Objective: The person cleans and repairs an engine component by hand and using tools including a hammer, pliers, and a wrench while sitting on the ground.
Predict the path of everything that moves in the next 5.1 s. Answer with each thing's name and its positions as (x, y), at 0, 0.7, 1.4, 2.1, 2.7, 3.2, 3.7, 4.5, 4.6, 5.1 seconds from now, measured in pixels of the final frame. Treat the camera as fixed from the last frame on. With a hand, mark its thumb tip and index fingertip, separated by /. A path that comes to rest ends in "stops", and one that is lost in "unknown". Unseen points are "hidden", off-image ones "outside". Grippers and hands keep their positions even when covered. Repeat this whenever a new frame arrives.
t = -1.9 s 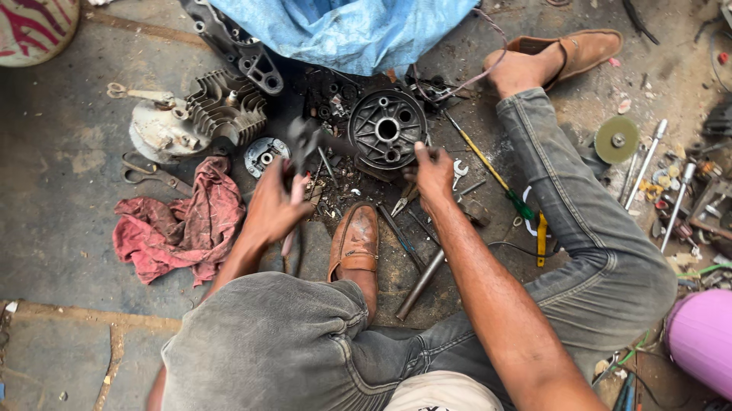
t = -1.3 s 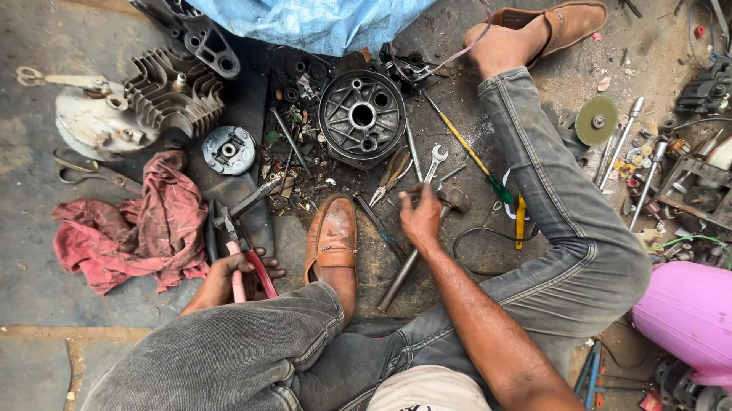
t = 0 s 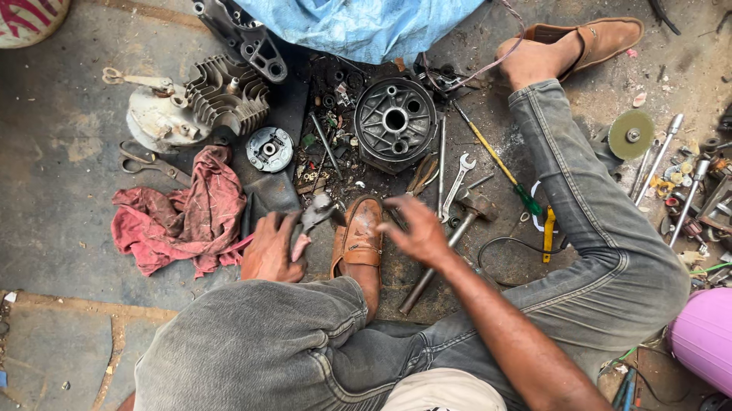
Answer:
pink-handled pliers: (307, 223) (368, 147) (376, 146) (367, 192) (362, 190) (349, 189) (353, 182) (368, 187) stops
long steel hex bolt: (441, 166) (441, 166) (441, 166) (441, 166) (441, 166) (441, 166) (471, 140) (386, 129) (386, 131) (445, 143)
short dark metal punch: (335, 212) hidden hidden (415, 175) (480, 150) (470, 124) (474, 130) stops
left hand: (298, 256)/(295, 211) (359, 174)/(373, 128) (352, 177)/(369, 127) (364, 225)/(367, 198) (345, 239)/(366, 222) (342, 236)/(351, 225) (352, 222)/(354, 215) (366, 220)/(368, 191) stops
right hand: (380, 228)/(387, 204) (413, 148)/(410, 130) (401, 145)/(405, 127) (415, 189)/(414, 183) (467, 162)/(482, 153) (466, 157)/(478, 149) (456, 175)/(458, 181) (419, 191)/(420, 177) (419, 194)/(415, 185) (447, 214)/(440, 182)

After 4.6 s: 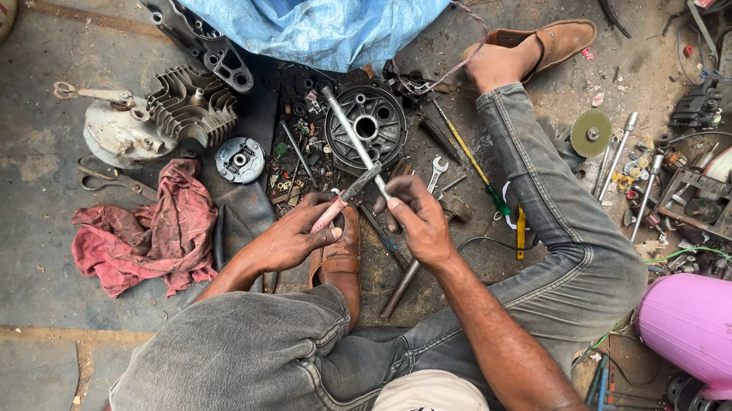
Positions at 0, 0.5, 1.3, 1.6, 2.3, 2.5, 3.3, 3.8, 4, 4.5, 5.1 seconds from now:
pink-handled pliers: (342, 199) (344, 196) (350, 203) (347, 200) (336, 186) (335, 185) (307, 142) (313, 141) (327, 134) (342, 142) (337, 142)
metal-handled hammer: (415, 261) (415, 261) (415, 261) (415, 261) (415, 261) (415, 261) (427, 249) stops
long steel hex bolt: (356, 143) (415, 154) hidden (358, 188) (367, 166) (363, 161) (341, 115) (343, 121) (356, 119) (367, 138) (343, 169)
left hand: (340, 231)/(341, 203) (340, 232)/(342, 201) (349, 242)/(350, 203) (344, 237)/(345, 203) (333, 228)/(331, 192) (330, 224)/(328, 192) (289, 187)/(283, 139) (285, 190)/(283, 136) (285, 188)/(294, 123) (301, 188)/(308, 131) (308, 186)/(300, 144)
right hand: (392, 203)/(388, 194) (420, 222)/(411, 191) (393, 197)/(401, 151) (391, 201)/(392, 185) (389, 187)/(379, 192) (388, 185)/(379, 191) (438, 195)/(445, 186) (435, 194)/(441, 185) (438, 194)/(445, 185) (411, 218)/(421, 215) (425, 232)/(438, 234)

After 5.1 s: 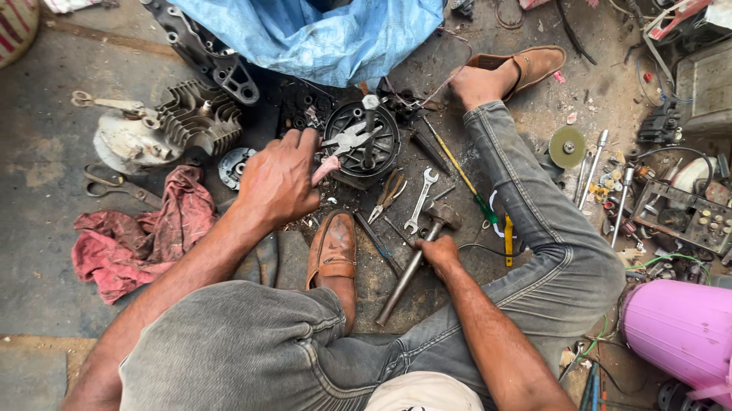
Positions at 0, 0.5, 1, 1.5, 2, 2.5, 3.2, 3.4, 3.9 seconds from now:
pink-handled pliers: (341, 145) (335, 144) (338, 145) (337, 146) (328, 154) (324, 160) (325, 160) (330, 169) (326, 164)
metal-handled hammer: (417, 256) (481, 207) (454, 183) (514, 251) (452, 254) (430, 246) (412, 276) stops
long steel hex bolt: (369, 130) (363, 129) (368, 130) (368, 131) (355, 144) (349, 148) (353, 150) (361, 158) (355, 166)
round metal hub plate: (361, 138) (361, 138) (361, 138) (361, 138) (361, 138) (361, 138) (360, 142) (358, 149) (363, 171)
left hand: (313, 185)/(307, 146) (308, 185)/(300, 146) (324, 177)/(301, 148) (320, 169)/(297, 146) (323, 177)/(293, 155) (296, 204)/(286, 164) (304, 193)/(289, 163) (321, 191)/(296, 167) (310, 198)/(291, 165)
right hand: (417, 241)/(430, 244) (462, 200)/(466, 183) (471, 141)/(499, 26) (501, 197)/(535, 95) (435, 213)/(442, 204) (432, 219)/(445, 222) (393, 143)/(407, 128) (397, 150)/(411, 130) (396, 192)/(410, 181)

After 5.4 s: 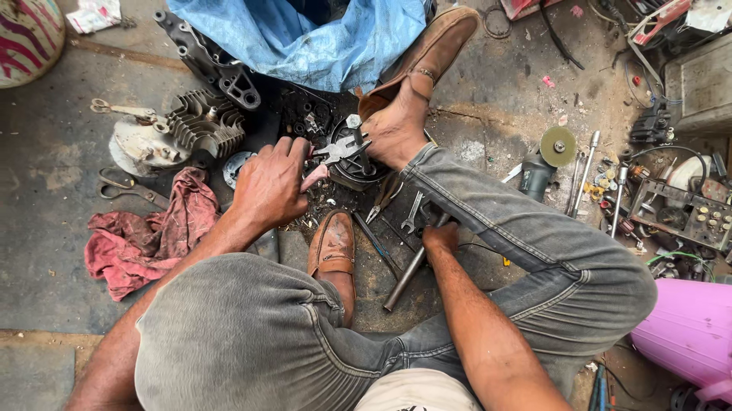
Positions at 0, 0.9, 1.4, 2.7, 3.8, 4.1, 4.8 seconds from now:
pink-handled pliers: (331, 154) (337, 154) (336, 155) (337, 180) (331, 170) (334, 172) (343, 179)
metal-handled hammer: (421, 253) (421, 254) (470, 268) (428, 195) (482, 205) (477, 211) (473, 213)
long steel hex bolt: (359, 144) (365, 147) (364, 145) (367, 172) (358, 155) (361, 155) (378, 171)
left hand: (300, 189)/(297, 155) (309, 186)/(302, 152) (314, 184)/(298, 152) (309, 203)/(303, 175) (321, 188)/(295, 169) (319, 192)/(297, 169) (318, 206)/(304, 177)
right hand: (429, 227)/(444, 228) (426, 228)/(426, 228) (455, 262)/(446, 251) (436, 216)/(422, 159) (469, 235)/(494, 174) (464, 240)/(485, 180) (462, 243)/(481, 183)

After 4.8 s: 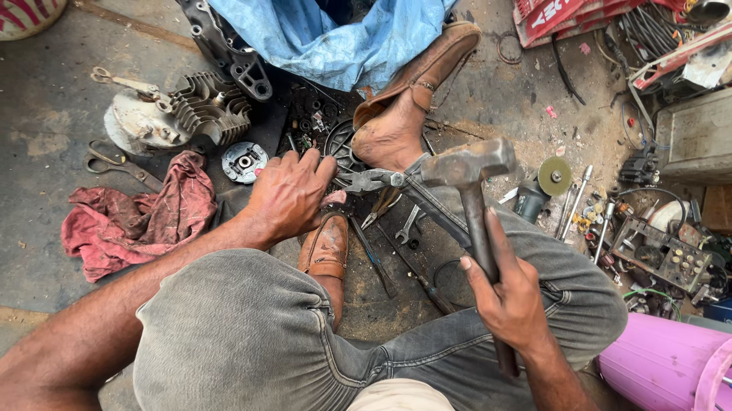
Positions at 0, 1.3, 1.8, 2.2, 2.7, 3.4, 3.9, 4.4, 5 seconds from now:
pink-handled pliers: (356, 183) (356, 188) (355, 185) (357, 183) (357, 174) (362, 172) (363, 166) (362, 163) (355, 164)
metal-handled hammer: (480, 234) (497, 247) (660, 327) (490, 227) (466, 223) (677, 298) (634, 268) (528, 229) (504, 209)
long steel hex bolt: (391, 180) (397, 190) (398, 183) (399, 181) (399, 165) (405, 164) (407, 157) (406, 155) (388, 152)
left hand: (326, 205)/(318, 174) (316, 202)/(324, 171) (323, 202)/(323, 172) (342, 199)/(322, 168) (332, 188)/(324, 160) (321, 193)/(322, 164) (326, 194)/(325, 154) (325, 185)/(324, 148) (343, 186)/(320, 156)
right hand: (467, 261)/(494, 208) (468, 278)/(508, 248) (500, 296)/(549, 270) (472, 272)/(503, 226) (460, 274)/(483, 231) (539, 297)/(548, 293) (543, 282)/(562, 274) (491, 265)/(527, 234) (477, 249)/(527, 191)

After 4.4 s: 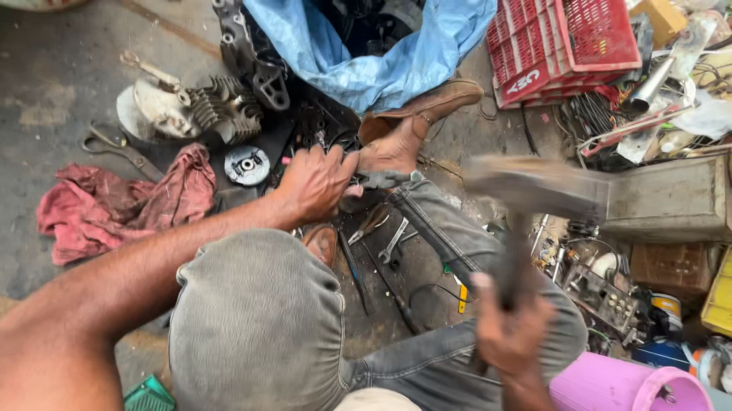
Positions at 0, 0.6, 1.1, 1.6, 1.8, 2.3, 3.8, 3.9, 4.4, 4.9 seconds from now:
pink-handled pliers: (369, 180) (363, 180) (355, 151) (359, 153) (363, 153) (360, 166) (353, 191) (352, 191) (353, 188) (335, 144)
metal-handled hammer: (517, 245) (499, 227) (491, 249) (476, 245) (513, 193) (457, 201) (491, 255) (437, 230) (455, 234) (487, 271)
long steel hex bolt: (409, 178) (393, 174) (380, 147) (383, 151) (389, 152) (389, 158) (386, 188) (384, 184) (373, 166) (361, 144)
left hand: (331, 195)/(338, 161) (348, 198)/(332, 168) (348, 169)/(317, 148) (336, 179)/(322, 149) (329, 180)/(328, 145) (337, 190)/(329, 157) (322, 223)/(320, 182) (327, 215)/(323, 181) (324, 209)/(318, 180) (323, 166)/(295, 145)
right hand: (484, 275)/(516, 249) (472, 260)/(519, 213) (469, 278)/(510, 236) (459, 273)/(492, 229) (498, 241)/(531, 192) (451, 219)/(457, 172) (475, 280)/(482, 262) (447, 274)/(447, 237) (440, 272)/(460, 233) (475, 302)/(505, 259)

